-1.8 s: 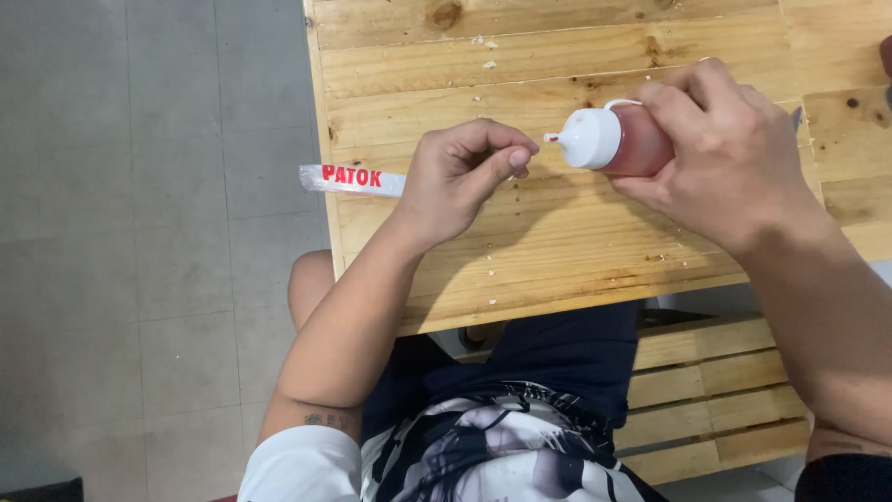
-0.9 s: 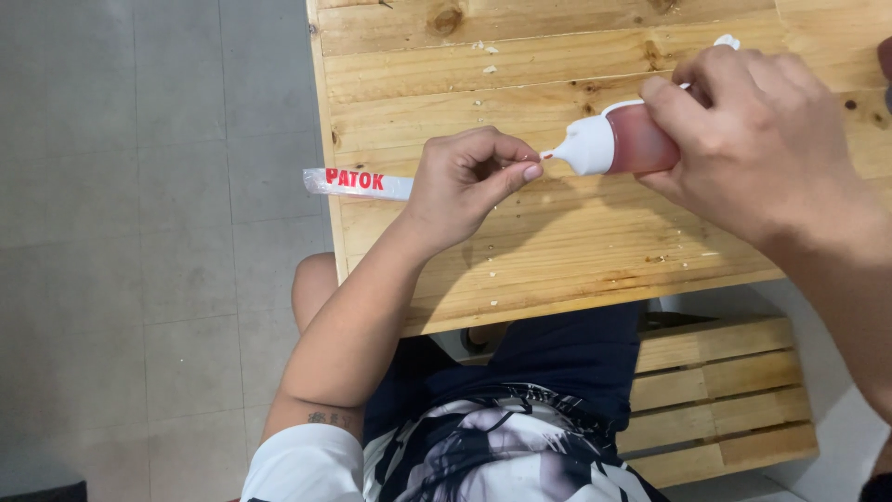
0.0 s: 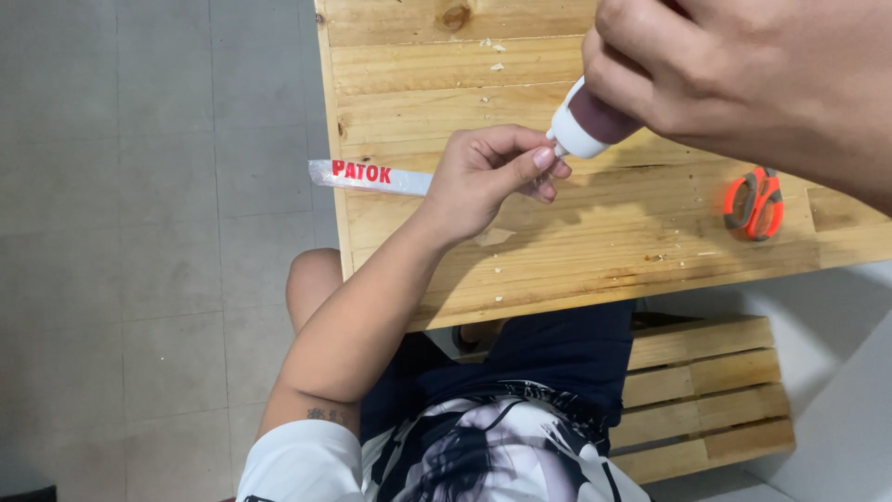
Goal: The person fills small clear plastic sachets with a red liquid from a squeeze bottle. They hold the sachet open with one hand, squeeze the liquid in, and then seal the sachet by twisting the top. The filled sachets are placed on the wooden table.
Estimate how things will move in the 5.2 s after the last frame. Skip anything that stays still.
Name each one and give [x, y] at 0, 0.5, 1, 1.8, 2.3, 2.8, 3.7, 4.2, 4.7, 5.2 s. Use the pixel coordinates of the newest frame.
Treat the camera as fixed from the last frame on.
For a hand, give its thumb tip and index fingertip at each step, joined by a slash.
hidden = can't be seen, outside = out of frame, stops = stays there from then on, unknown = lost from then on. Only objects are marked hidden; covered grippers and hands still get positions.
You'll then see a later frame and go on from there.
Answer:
squeeze bottle of red sauce: [617, 100] [612, 110] [617, 112] [612, 132] [617, 129] [615, 122] [611, 132] [614, 124] [610, 129] [610, 134]
clear plastic sachet: [521, 202] [531, 190] [549, 202] [542, 197] [526, 213] [532, 208] [548, 200] [555, 192] [555, 199] [542, 208]
left hand: [549, 155]/[564, 152] [546, 157]/[563, 159] [548, 172]/[568, 159] [561, 175]/[559, 196] [565, 174]/[565, 185] [554, 179]/[571, 180] [567, 176]/[564, 192] [567, 172]/[568, 170] [568, 175]/[577, 181] [566, 179]/[576, 180]
right hand: [673, 17]/[641, 21] [592, 84]/[641, 35] [586, 105]/[640, 29] [662, 49]/[644, 57] [634, 59]/[653, 56] [577, 133]/[638, 43] [654, 53]/[633, 58] [601, 93]/[640, 57] [609, 86]/[633, 63] [607, 96]/[639, 66]

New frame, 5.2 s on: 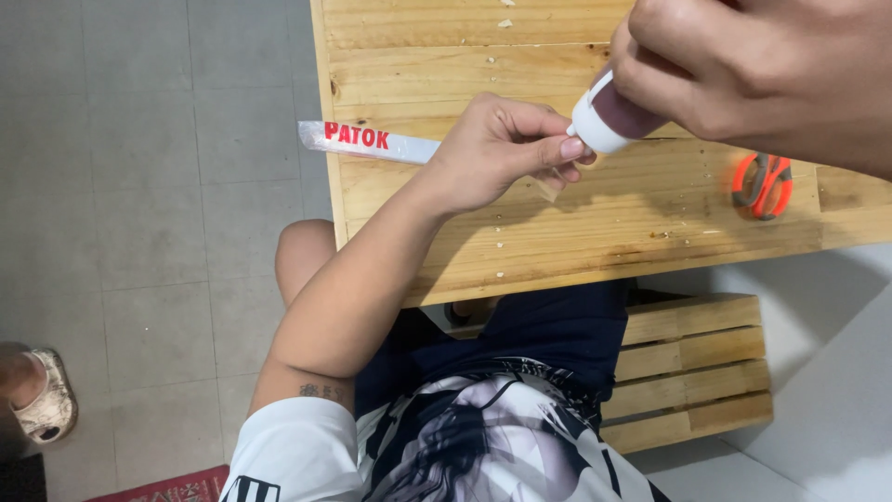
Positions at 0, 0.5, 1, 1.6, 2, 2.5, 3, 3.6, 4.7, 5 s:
squeeze bottle of red sauce: [636, 100] [634, 103] [634, 103] [636, 101] [636, 99] [642, 92] [694, 83] [680, 97] [882, 126] [882, 126]
clear plastic sachet: [553, 181] [549, 185] [538, 189] [541, 187] [538, 186] [536, 181] [571, 131] [541, 78] [652, 202] [669, 200]
left hand: [581, 150]/[591, 152] [581, 153]/[592, 154] [580, 154]/[590, 156] [577, 152]/[588, 156] [578, 150]/[586, 155] [575, 146]/[588, 147] [577, 135]/[579, 143] [525, 89]/[531, 99] [644, 214]/[637, 226] [645, 216]/[645, 205]
right hand: [635, 57]/[674, 22] [613, 80]/[694, 60] [636, 56]/[699, 57] [638, 55]/[699, 48] [640, 46]/[696, 44] [678, 25]/[695, 25] [742, 40]/[737, 33] [640, 105]/[680, 68] [743, 152]/[679, 170] [790, 160]/[701, 171]

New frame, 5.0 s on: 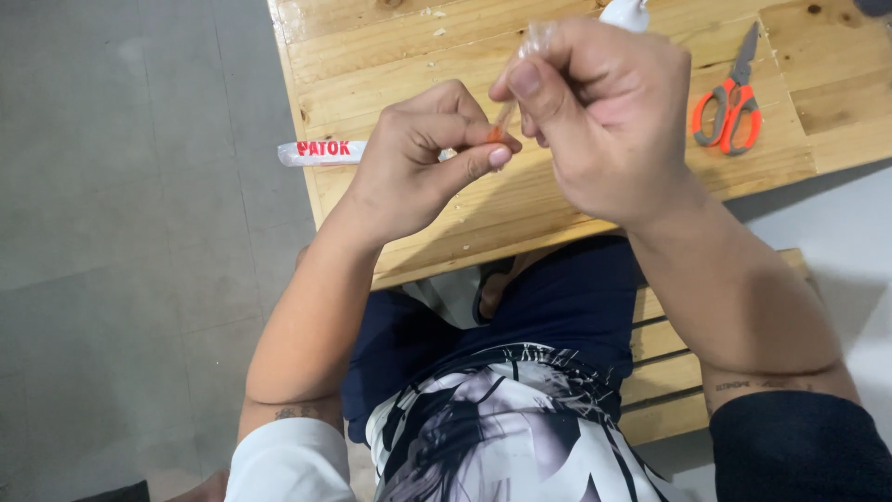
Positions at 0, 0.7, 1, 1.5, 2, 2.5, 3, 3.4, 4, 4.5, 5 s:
clear plastic sachet: [499, 130] [503, 109] [489, 120] [483, 125] [485, 144] [489, 134] [381, 68] [483, 124] [482, 158] [412, 142] [407, 169]
left hand: [508, 153]/[511, 146] [504, 132]/[516, 140] [481, 136]/[496, 160] [464, 89]/[486, 133] [485, 88]/[517, 139] [478, 150]/[485, 195] [382, 79]/[411, 132] [479, 136]/[484, 173] [489, 183]/[493, 177] [426, 147]/[438, 161] [423, 170]/[425, 177]
right hand: [512, 64]/[503, 98] [524, 38]/[515, 51] [507, 12]/[485, 49] [465, 82]/[447, 44] [474, 46]/[456, 66] [503, 19]/[485, 82] [482, 138]/[455, 112] [500, 87]/[463, 65] [469, 101]/[459, 141] [489, 130]/[480, 27] [471, 184]/[446, 235]

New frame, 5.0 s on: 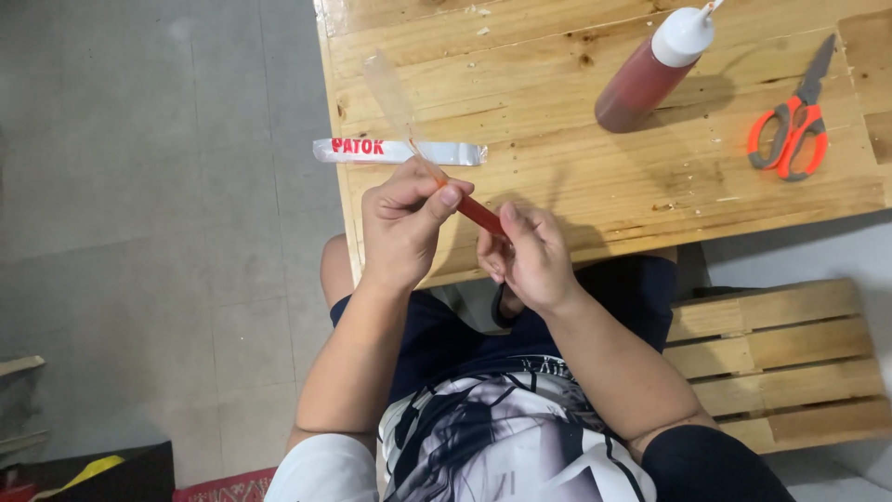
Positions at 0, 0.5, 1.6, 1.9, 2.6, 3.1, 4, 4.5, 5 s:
clear plastic sachet: [443, 181] [437, 175] [484, 242] [481, 251] [512, 273] [505, 267] [487, 268] [485, 286] [501, 273]
left hand: [460, 185]/[461, 191] [452, 179]/[456, 183] [478, 243]/[475, 243] [470, 265]/[468, 264] [507, 275]/[505, 267] [507, 287]/[500, 273] [492, 265]/[487, 256] [501, 297]/[498, 280] [501, 283]/[502, 287]
right hand: [508, 201]/[477, 250] [465, 235]/[490, 190] [507, 238]/[498, 230] [538, 220]/[524, 212] [528, 233]/[515, 248] [503, 281]/[531, 261] [483, 267]/[511, 278] [494, 284]/[518, 292] [511, 265]/[508, 262]

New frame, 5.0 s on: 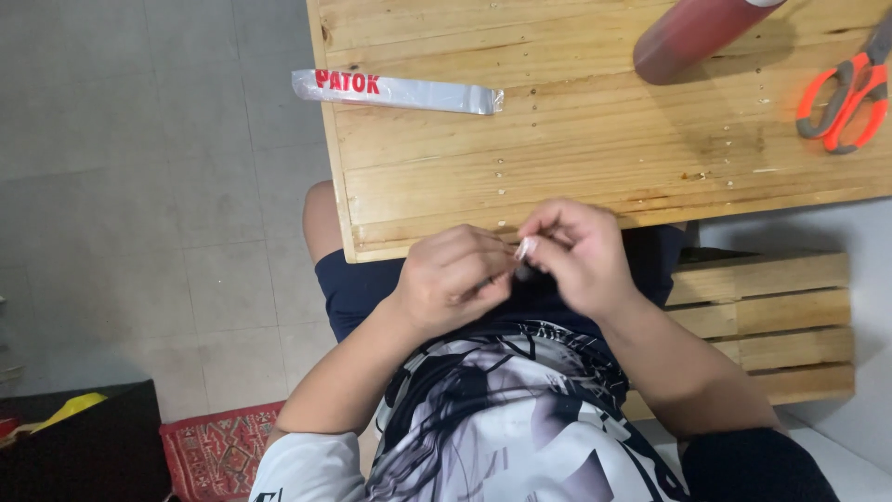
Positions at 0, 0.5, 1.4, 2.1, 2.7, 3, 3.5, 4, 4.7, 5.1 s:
clear plastic sachet: [520, 254] [504, 251] [521, 263] [525, 250] [589, 100] [581, 115] stops
left hand: [518, 265]/[519, 269] [512, 254]/[510, 248] [527, 239]/[533, 261] [524, 243]/[528, 262] [571, 113]/[577, 107] [457, 116]/[456, 63] [460, 108]/[460, 87] [459, 99]/[463, 68] stops
right hand: [526, 239]/[522, 235] [534, 205]/[526, 212] [574, 188]/[566, 196] [577, 151]/[571, 159] [629, 116]/[644, 91] [570, 110]/[566, 107] [471, 88]/[467, 85] [478, 98]/[483, 91] [478, 78]/[484, 84] [475, 85]/[488, 79]

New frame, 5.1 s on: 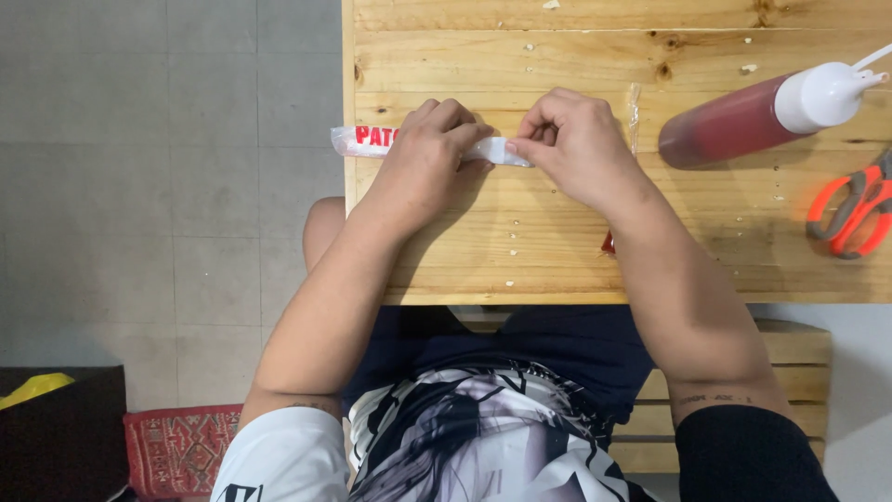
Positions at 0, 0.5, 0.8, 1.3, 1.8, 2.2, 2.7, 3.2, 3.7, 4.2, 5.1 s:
clear plastic sachet: hidden hidden [523, 149] [558, 117] [586, 187] [590, 271] [629, 306] [636, 306] [546, 269] [513, 299] [572, 345]
left hand: [486, 157]/[493, 134] [477, 160]/[489, 133] [526, 153]/[506, 146] [496, 138]/[502, 130] [510, 148]/[524, 119] [547, 263]/[534, 271] [611, 320]/[617, 310] [602, 318]/[606, 302] [448, 224]/[458, 224] [446, 220]/[458, 211] [568, 346]/[579, 328]
right hand: [507, 148]/[522, 145] [517, 144]/[524, 147] [517, 138]/[521, 152] [643, 76]/[635, 96] [661, 121]/[656, 155] [687, 213]/[706, 222] [643, 286]/[657, 288] [669, 281]/[689, 288] [640, 303]/[646, 313] [552, 340]/[554, 343] [581, 330]/[573, 316]

